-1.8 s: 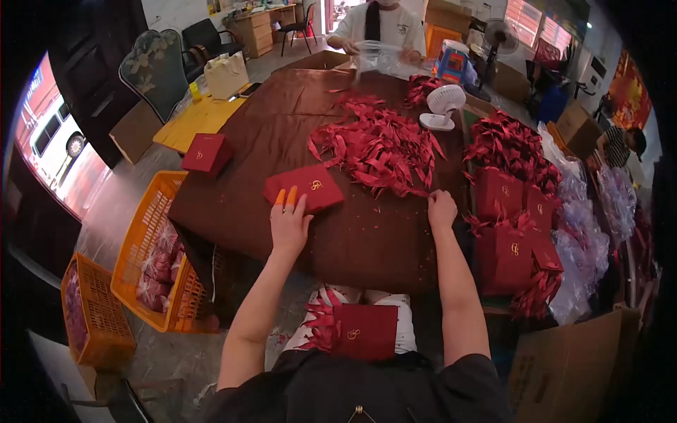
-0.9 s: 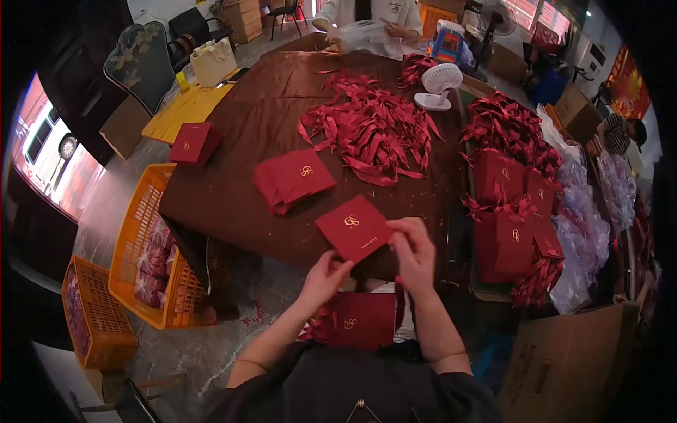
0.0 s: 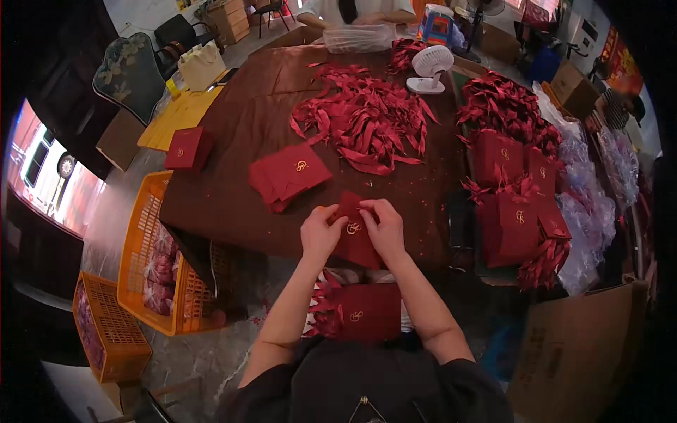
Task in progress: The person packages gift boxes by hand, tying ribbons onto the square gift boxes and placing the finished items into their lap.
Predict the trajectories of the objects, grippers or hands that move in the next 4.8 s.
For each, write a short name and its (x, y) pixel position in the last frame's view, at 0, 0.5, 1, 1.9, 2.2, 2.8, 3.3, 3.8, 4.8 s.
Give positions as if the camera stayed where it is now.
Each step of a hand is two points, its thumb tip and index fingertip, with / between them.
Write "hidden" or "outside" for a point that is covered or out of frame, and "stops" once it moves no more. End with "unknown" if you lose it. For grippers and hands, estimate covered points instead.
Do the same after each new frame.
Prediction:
red paper gift bag with gold logo: (357, 233) (362, 232) (367, 234) (367, 239) (370, 242) (370, 238) (379, 225) (379, 219) (380, 218)
red satin ribbon: (365, 213) (357, 222) (355, 228) (357, 222) (353, 218) (357, 217) (359, 207) (362, 208) (354, 202)
left hand: (345, 219)/(335, 206) (349, 231)/(336, 215) (352, 236)/(344, 220) (356, 240)/(351, 221) (355, 239)/(348, 220) (341, 217)/(341, 214) (358, 240)/(348, 224) (359, 241)/(343, 222) (351, 239)/(345, 225)
right hand: (365, 212)/(365, 202) (355, 222)/(360, 212) (357, 226)/(365, 223) (363, 226)/(367, 218) (358, 224)/(361, 218) (358, 226)/(370, 212) (373, 216)/(378, 199) (387, 269)/(380, 263) (357, 231)/(361, 229)

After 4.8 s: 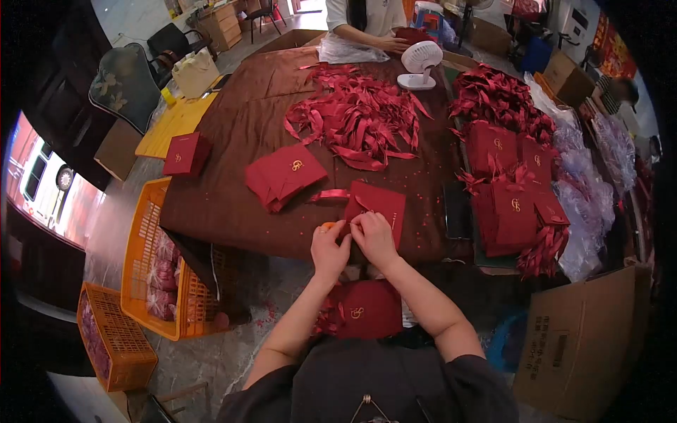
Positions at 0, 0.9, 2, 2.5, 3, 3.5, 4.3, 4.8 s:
red paper gift bag with gold logo: (376, 213) (375, 216) (371, 218) (333, 239) (360, 218) (359, 224) stops
red satin ribbon: (349, 198) (349, 200) (344, 213) (310, 221) (324, 192) (319, 195) (317, 195) (318, 201)
red satin ribbon: hidden hidden hidden hidden hidden (396, 156) (447, 227) (386, 261)
left hand: (348, 235)/(342, 221) (337, 227)/(341, 218) (288, 224)/(286, 221) (287, 225)/(287, 222) (339, 216)/(327, 199) (349, 227)/(330, 205) (347, 222)/(327, 205) (340, 220)/(327, 212)
right hand: (354, 226)/(357, 224) (352, 227)/(350, 214) (391, 259)/(384, 244) (361, 267)/(355, 247) (382, 217)/(396, 225) (415, 161)/(419, 158) (471, 234)/(486, 228) (375, 219)/(367, 209)

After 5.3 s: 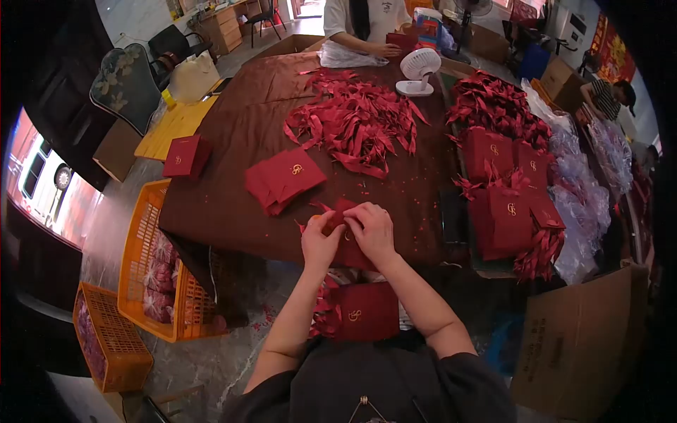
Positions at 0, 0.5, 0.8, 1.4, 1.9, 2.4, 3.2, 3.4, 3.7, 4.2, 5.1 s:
red paper gift bag with gold logo: (352, 235) (370, 244) (367, 243) (367, 245) (377, 238) (374, 233) (374, 229) (369, 229) (373, 227) stops
red satin ribbon: (319, 207) hidden hidden hidden (338, 244) (327, 212) (327, 208) (324, 209) stops
red satin ribbon: (341, 216) (341, 222) (340, 219) (344, 219) (344, 217) (359, 206) (380, 208) (358, 207) (357, 211) (356, 215) (352, 214)
left hand: (343, 227)/(331, 213) (349, 234)/(343, 217) (347, 232)/(339, 217) (347, 228)/(343, 217) (324, 217)/(321, 217) (360, 244)/(343, 228) (362, 245)/(338, 231) (359, 247)/(334, 234) (350, 244)/(339, 234) (349, 244)/(340, 231) (346, 241)/(344, 233)
right hand: (350, 218)/(351, 214) (351, 225)/(349, 220) (352, 220)/(357, 212) (360, 225)/(363, 217) (370, 226)/(376, 213) (371, 220)/(377, 204) (416, 220)/(418, 216) (380, 226)/(377, 219) (362, 239)/(360, 231) (356, 236)/(356, 233) (357, 238)/(354, 227)

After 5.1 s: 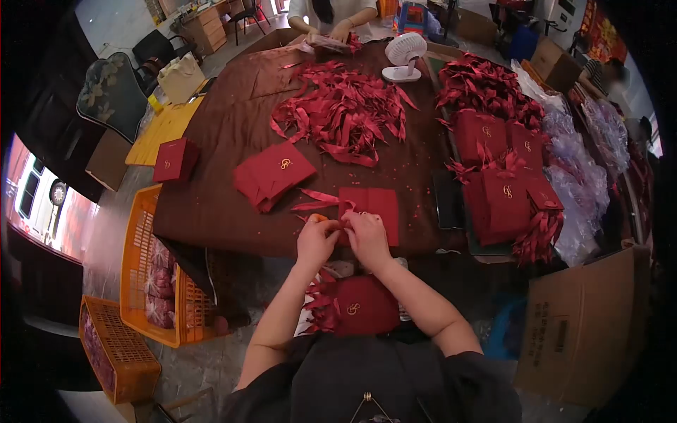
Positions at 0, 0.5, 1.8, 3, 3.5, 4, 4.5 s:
red paper gift bag with gold logo: (369, 216) (364, 217) (361, 304) stops
red paper gift bag with gold logo: (278, 169) (278, 169) (276, 170) (338, 233) (341, 238) (337, 242) (348, 239)
red satin ribbon: (312, 206) (312, 206) (316, 301) hidden hidden hidden hidden
red satin ribbon: (343, 205) (338, 214) (332, 311) hidden hidden hidden hidden
red satin ribbon: hidden hidden hidden (364, 140) (413, 216) (333, 226) (328, 233)
red satin ribbon: hidden hidden (347, 160) (363, 194) stops
left hand: (339, 233)/(337, 225) (286, 235)/(283, 233) (279, 198)/(277, 178) (340, 227)/(314, 208) (321, 222)/(312, 221) (321, 232)/(315, 224) (328, 238)/(321, 227)
right hand: (349, 230)/(346, 218) (353, 238)/(364, 206) (370, 179)/(366, 168) (364, 135)/(366, 130) (420, 165)/(410, 159) (336, 225)/(337, 221) (332, 236)/(335, 231)

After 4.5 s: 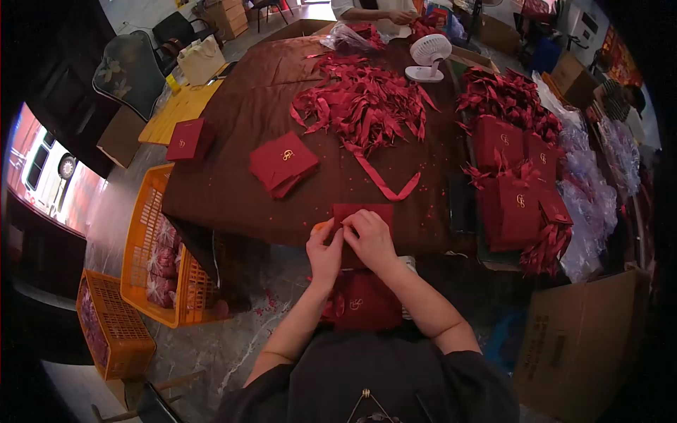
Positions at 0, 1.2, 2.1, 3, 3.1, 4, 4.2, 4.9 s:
red paper gift bag with gold logo: (362, 233) (362, 223) (364, 217) (366, 210) stops
red satin ribbon: (342, 224) (344, 216) (350, 200) (356, 196) (355, 196) (352, 197) (341, 189) (341, 193)
left hand: (341, 230)/(335, 218) (341, 236)/(342, 217) (294, 190)/(291, 186) (349, 227)/(328, 213) (348, 227)/(328, 215) (347, 226)/(328, 215) (344, 226)/(328, 213) (334, 226)/(331, 215)
right hand: (346, 228)/(349, 223) (347, 221)/(348, 219) (361, 215)/(365, 193) (386, 257)/(375, 252) (387, 257)/(377, 251) (365, 238)/(365, 232) (350, 220)/(349, 212) (340, 221)/(340, 216)

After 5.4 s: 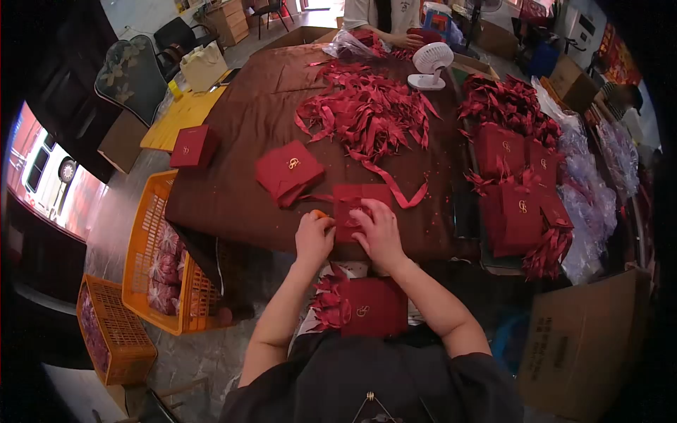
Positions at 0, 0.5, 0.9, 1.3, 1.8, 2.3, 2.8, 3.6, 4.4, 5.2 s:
red paper gift bag with gold logo: (361, 213) (359, 219) (356, 213) (366, 229) (367, 231) (365, 236) (371, 239) (371, 234) (380, 230) (378, 214)
red satin ribbon: (338, 203) (332, 218) (303, 201) (338, 191) (335, 195) (330, 206) (328, 214) (326, 202) (336, 205) (337, 192)
red satin ribbon: (396, 190) (396, 190) (396, 190) (394, 190) (392, 207) (373, 192) (371, 194) (371, 193) (375, 203) (361, 203)
left hand: (333, 229)/(333, 222) (280, 229)/(276, 226) (273, 202)/(270, 197) (354, 222)/(338, 201) (356, 224)/(342, 205) (354, 225)/(342, 212) (356, 230)/(348, 213) (346, 218)/(345, 214) (364, 246)/(348, 224) (351, 235)/(340, 225)
right hand: (357, 231)/(356, 210) (369, 252)/(370, 231) (388, 220)/(391, 216) (402, 196)/(407, 193) (409, 187)/(411, 185) (361, 217)/(363, 214) (362, 220)/(364, 216) (365, 224)/(371, 203) (394, 184)/(400, 178) (359, 229)/(361, 225)

